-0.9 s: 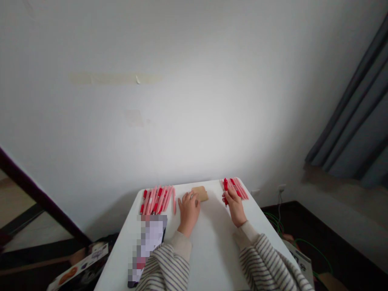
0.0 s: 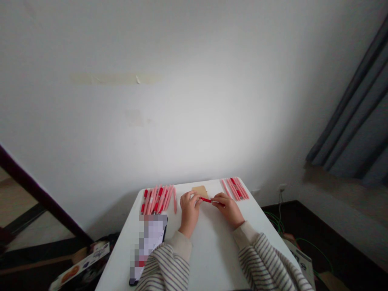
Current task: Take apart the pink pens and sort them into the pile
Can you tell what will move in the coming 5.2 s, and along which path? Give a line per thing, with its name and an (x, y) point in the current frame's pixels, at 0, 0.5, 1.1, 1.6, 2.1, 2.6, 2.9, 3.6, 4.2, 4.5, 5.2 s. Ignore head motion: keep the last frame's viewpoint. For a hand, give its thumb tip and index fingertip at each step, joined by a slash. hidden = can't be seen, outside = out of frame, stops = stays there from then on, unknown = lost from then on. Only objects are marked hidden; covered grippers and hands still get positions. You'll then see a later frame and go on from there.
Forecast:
red pen: (212, 202) (210, 201) (215, 198) (223, 193) (226, 191) (226, 191) (227, 190) stops
left hand: (200, 200)/(201, 197) (196, 199)/(198, 195) (203, 193)/(205, 189) (214, 187)/(215, 184) (221, 189)/(219, 186) (223, 191)/(222, 189) unknown
right hand: (212, 202)/(209, 201) (216, 201)/(212, 201) (222, 202)/(218, 201) (227, 197)/(225, 196) (228, 197)/(228, 196) (234, 195)/(231, 195) stops

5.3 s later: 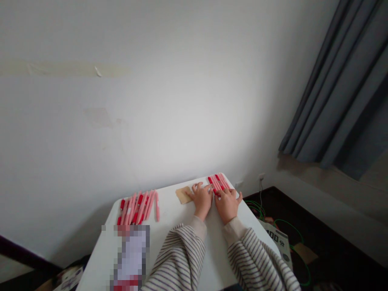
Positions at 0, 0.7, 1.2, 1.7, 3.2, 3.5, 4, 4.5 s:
left hand: (211, 189)/(211, 186) (211, 189)/(211, 186) (207, 192)/(207, 187) (186, 205)/(185, 199) (179, 207)/(178, 202) (170, 207)/(169, 202) (159, 209)/(158, 207) (157, 209)/(158, 205)
right hand: (218, 194)/(217, 194) (218, 193)/(217, 195) (218, 194)/(216, 194) (206, 195)/(204, 193) (216, 195)/(213, 190) (203, 199)/(199, 196) (200, 202)/(196, 202) (201, 201)/(198, 201)

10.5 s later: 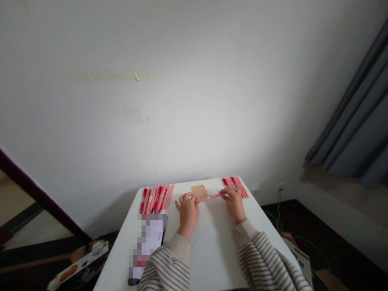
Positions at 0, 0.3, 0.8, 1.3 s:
pink pen: (204, 199) (202, 198) (197, 195) (195, 197)
left hand: (197, 200)/(198, 200) (194, 199)/(195, 198) (190, 198)/(191, 199) (192, 200)/(188, 201)

